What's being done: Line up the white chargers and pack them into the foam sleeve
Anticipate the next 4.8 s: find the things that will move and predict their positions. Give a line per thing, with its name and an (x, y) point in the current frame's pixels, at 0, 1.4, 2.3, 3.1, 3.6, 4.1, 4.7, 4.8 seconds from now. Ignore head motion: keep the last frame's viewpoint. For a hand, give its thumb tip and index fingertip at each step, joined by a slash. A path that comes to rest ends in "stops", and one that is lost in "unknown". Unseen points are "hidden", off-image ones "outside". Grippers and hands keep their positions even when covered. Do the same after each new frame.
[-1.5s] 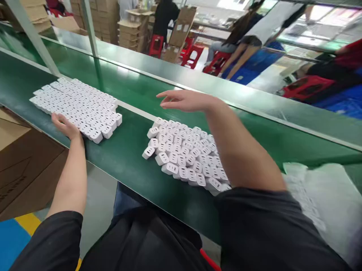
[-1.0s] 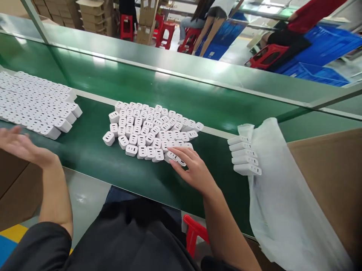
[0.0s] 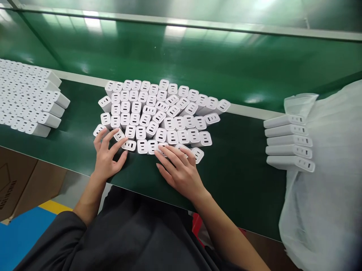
row of four white chargers: (147, 147) (147, 158) (147, 164) (146, 162) (144, 164) stops
white charger: (187, 153) (187, 153) (187, 153) (185, 170) (183, 176) (179, 174) stops
white charger: (197, 155) (197, 155) (197, 155) (190, 159) (197, 179) (189, 176) (191, 181) (190, 183)
left hand: (125, 150)/(128, 139) (131, 163)/(136, 153) (146, 172)/(148, 149) (154, 177)/(162, 162) (171, 180)/(183, 165) (176, 178)/(182, 165) stops
right hand: (160, 163)/(155, 153) (150, 177)/(140, 163) (160, 173)/(167, 152) (185, 174)/(183, 168) (195, 186)/(194, 177) (187, 184)/(198, 168) (181, 184)/(198, 166) (184, 186)/(192, 170)

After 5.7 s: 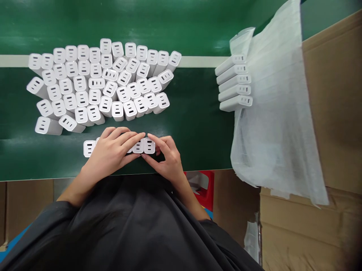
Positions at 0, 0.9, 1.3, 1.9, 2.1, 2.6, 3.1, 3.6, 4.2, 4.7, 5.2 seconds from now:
row of four white chargers: (106, 148) (109, 145) (108, 146) (108, 147) (104, 149) (109, 149) (110, 149) (111, 150) (78, 146) (73, 148) (73, 148)
white charger: (137, 145) (141, 143) (236, 114) stops
white charger: (149, 145) (153, 147) (236, 123) stops
white charger: hidden hidden hidden hidden hidden hidden hidden (124, 112) (128, 118) (126, 148) (128, 146)
white charger: hidden hidden hidden hidden hidden hidden hidden (135, 107) (138, 113) (137, 142) (138, 141)
white charger: hidden hidden hidden hidden hidden hidden hidden (145, 103) (149, 109) (148, 137) (149, 137)
white charger: hidden hidden hidden hidden hidden hidden hidden (155, 101) (160, 107) (161, 136) (161, 137)
left hand: (139, 151)/(145, 134) (131, 152)/(132, 134) (130, 152)/(131, 134) (131, 155)/(130, 134) (110, 163)/(104, 133) (101, 156)/(97, 139) (102, 158)/(98, 139) (125, 159)/(127, 136) (90, 150)/(90, 133) (137, 161)/(138, 140) (147, 147)/(145, 127)
right hand: (145, 152)/(148, 133) (139, 149)/(140, 133) (226, 115)/(248, 108) (223, 117)/(245, 104) (149, 143)/(150, 124) (122, 154)/(115, 138) (122, 156)/(116, 139) (137, 142)/(134, 123) (137, 133)/(131, 116) (159, 147)/(162, 123) (159, 145)/(162, 123)

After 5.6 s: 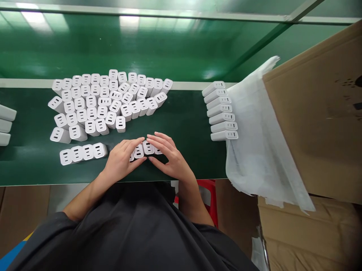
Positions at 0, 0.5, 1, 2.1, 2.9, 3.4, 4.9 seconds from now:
white charger: (139, 151) (138, 151) (138, 152) (133, 158) (136, 163) (138, 156) (139, 156)
white charger: (158, 148) (158, 148) (158, 149) (160, 145) (159, 150) (157, 151) (180, 142)
left hand: (145, 156)/(144, 139) (144, 157)/(142, 137) (142, 158)/(139, 136) (137, 163)/(142, 145) (132, 165)/(143, 150) (130, 157)/(141, 143) (132, 165)/(133, 142)
right hand: (152, 156)/(147, 139) (151, 154)/(146, 142) (151, 156)/(145, 142) (162, 151)/(160, 136) (159, 157)/(154, 141) (156, 159)/(152, 142) (173, 148)/(181, 131)

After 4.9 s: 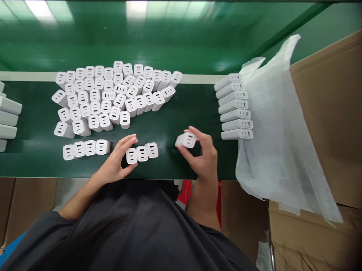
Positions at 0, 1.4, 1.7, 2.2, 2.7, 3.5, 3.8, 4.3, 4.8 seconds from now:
row of four white chargers: (85, 149) (85, 149) (83, 151) (86, 150) (69, 162) (20, 153) (8, 153) (1, 150) (0, 151)
white charger: (132, 156) (133, 156) (127, 157) (110, 149) (77, 165) (31, 161) (22, 158) (14, 155) (9, 154)
white charger: (142, 154) (143, 153) (140, 153) (123, 149) (93, 162) (46, 161) (37, 158) (28, 155) (22, 155)
left hand: (135, 162)/(137, 139) (145, 165)/(151, 144) (112, 161)/(106, 137) (101, 156)/(99, 139) (79, 166)/(77, 150) (14, 158)/(17, 141) outside (0, 159)/(2, 159) outside
right hand: (178, 146)/(188, 128) (231, 142)/(263, 135) (145, 168)/(146, 147) (109, 154)/(108, 138) (85, 165)/(82, 151) (49, 164)/(36, 155) (45, 162)/(32, 154) (42, 159)/(27, 152) (34, 157)/(20, 152)

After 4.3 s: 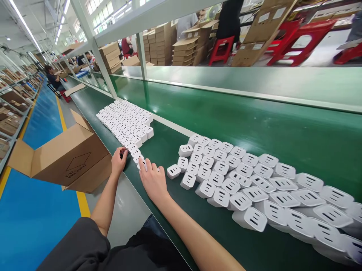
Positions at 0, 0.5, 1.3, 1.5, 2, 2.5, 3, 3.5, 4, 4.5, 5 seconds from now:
white charger: (140, 161) (138, 158) (137, 158) (138, 159) (138, 159) (138, 159) (138, 159) (138, 159) (135, 158) (159, 136) (158, 117)
white charger: hidden hidden (141, 164) (142, 164) (144, 163) (161, 125) (154, 121) (155, 122) (152, 124) (152, 124) hidden
left hand: (127, 150)/(126, 150) (116, 142)/(112, 138) (118, 133)/(112, 128) (122, 135)/(116, 127) (127, 137)/(123, 127) (121, 135)/(120, 129) stops
right hand: (145, 170)/(140, 159) (142, 165)/(138, 155) (142, 168)/(145, 157) (142, 168)/(145, 157) (144, 166)/(148, 158) (159, 125)/(163, 119) (151, 120)/(153, 123) (155, 123)/(154, 123) (128, 163)/(136, 153) (155, 137)/(159, 131) (157, 116)/(159, 115)

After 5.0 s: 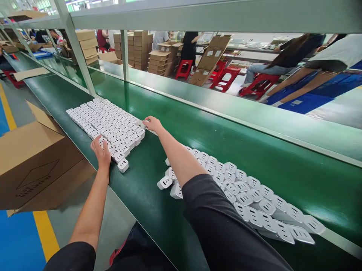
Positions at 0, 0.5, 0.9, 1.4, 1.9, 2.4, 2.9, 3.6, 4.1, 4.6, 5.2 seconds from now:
white charger: (123, 165) (123, 165) (142, 151) (148, 127) (146, 128) (145, 126) (144, 126) (139, 122) (139, 122) hidden hidden
white charger: (144, 123) (141, 132) (141, 132) hidden hidden hidden hidden hidden hidden hidden hidden
left hand: (104, 141)/(102, 136) (104, 141)/(102, 137) (103, 141)/(101, 137) (103, 141)/(101, 137) (102, 140)/(100, 136) (102, 140)/(101, 136) (102, 140)/(101, 136) (103, 141)/(102, 136) (103, 141)/(102, 136) (101, 139)/(100, 136) (167, 189)/(173, 171)
right hand: (143, 122)/(145, 121) (124, 152)/(126, 143) (141, 152)/(141, 144) (148, 124)/(146, 123) (149, 131)/(143, 127) (148, 129)/(144, 124) (145, 129)/(142, 123) (135, 122)/(136, 121) (139, 123)/(138, 118) (181, 161)/(170, 153) (217, 229)/(210, 209)

